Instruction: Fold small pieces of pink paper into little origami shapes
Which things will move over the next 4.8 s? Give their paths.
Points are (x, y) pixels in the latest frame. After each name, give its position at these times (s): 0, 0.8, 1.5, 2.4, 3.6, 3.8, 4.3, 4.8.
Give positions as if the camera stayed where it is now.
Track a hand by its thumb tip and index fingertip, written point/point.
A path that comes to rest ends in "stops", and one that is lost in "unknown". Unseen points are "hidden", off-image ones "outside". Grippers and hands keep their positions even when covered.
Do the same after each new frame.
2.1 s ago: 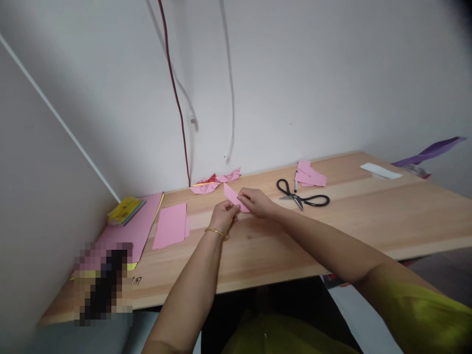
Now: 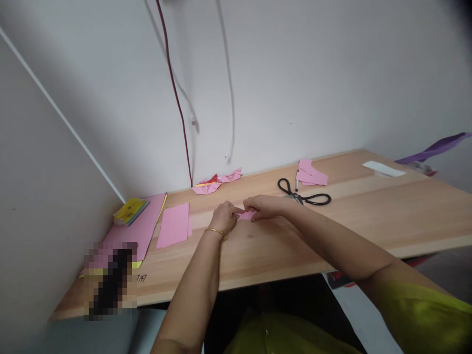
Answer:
small folded pink paper: (246, 214) (242, 215) (243, 212) (240, 201) (238, 199) (237, 197) (233, 196) (233, 195)
left hand: (237, 215)/(244, 212) (237, 217)/(235, 209) (237, 216)/(236, 210) (239, 203)/(236, 205) (238, 201)/(235, 206) (238, 201)/(237, 204) stops
right hand: (254, 221)/(249, 213) (255, 221)/(252, 212) (248, 208)/(249, 211) (244, 198)/(245, 202) (246, 208)/(240, 204) (245, 203)/(241, 202) (242, 196)/(242, 195) (240, 195)/(242, 194)

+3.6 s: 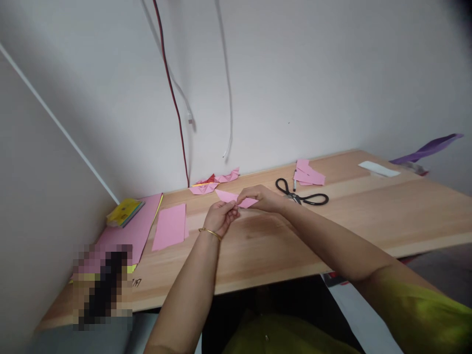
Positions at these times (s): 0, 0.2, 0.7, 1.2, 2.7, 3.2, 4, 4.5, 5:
right hand: (244, 209)/(238, 205) (243, 203)/(239, 203) (240, 196)/(240, 196) (238, 196)/(241, 194) (240, 195)/(239, 194) (240, 195)/(240, 193) (239, 198)/(235, 193) (238, 201)/(240, 201) (238, 201)/(242, 202)

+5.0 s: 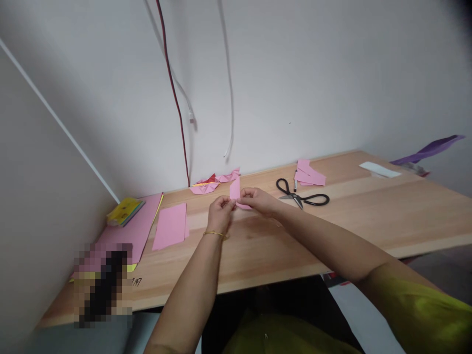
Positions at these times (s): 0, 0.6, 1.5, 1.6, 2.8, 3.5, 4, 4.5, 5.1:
small folded pink paper: (237, 195) (236, 197) (238, 196) (237, 196) (240, 208) (240, 205) (239, 205) (240, 202) (242, 199)

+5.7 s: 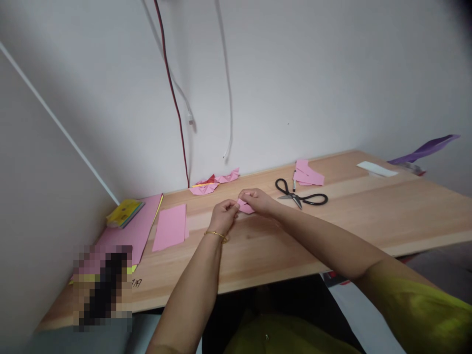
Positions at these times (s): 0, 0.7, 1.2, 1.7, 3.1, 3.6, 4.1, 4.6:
small folded pink paper: (244, 206) (238, 197) (236, 198) (237, 195) (236, 194) (236, 196) (236, 197) (241, 199)

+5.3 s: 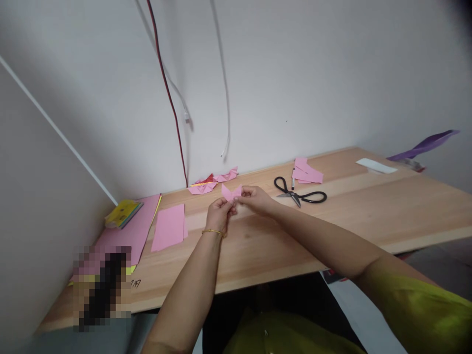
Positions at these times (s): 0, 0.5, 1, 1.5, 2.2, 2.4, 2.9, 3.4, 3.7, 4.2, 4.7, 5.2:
small folded pink paper: (232, 194) (230, 194) (231, 194) (234, 194) (235, 194) (235, 194) (237, 192) (235, 193) (236, 193) (234, 196) (234, 196) (242, 199)
right hand: (236, 199)/(238, 200) (248, 182)/(244, 181) (241, 200)/(237, 202) (241, 199)/(238, 199) (241, 198)/(241, 197) (241, 198)/(241, 197) (243, 196)/(242, 196) (242, 197)/(242, 197) (240, 197)/(241, 195) (240, 197)/(238, 195) (239, 200)/(236, 196) (240, 201)/(238, 200)

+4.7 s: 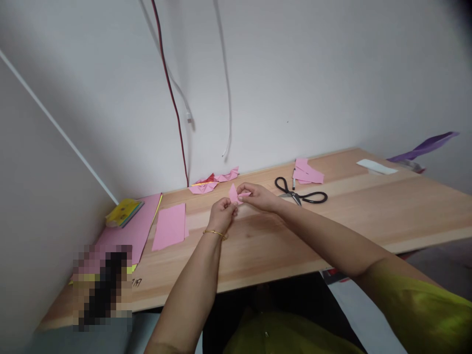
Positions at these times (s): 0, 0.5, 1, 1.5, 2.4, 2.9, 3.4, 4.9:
small folded pink paper: (235, 196) (243, 199) (242, 199) (241, 205) (238, 197) (241, 199) (241, 198) (233, 195)
right hand: (240, 199)/(237, 196) (241, 201)/(239, 200) (239, 199)/(237, 194) (239, 202)/(238, 201) (237, 199)/(237, 202) (238, 200)/(237, 202) (238, 200)/(237, 203) (242, 184)/(242, 196)

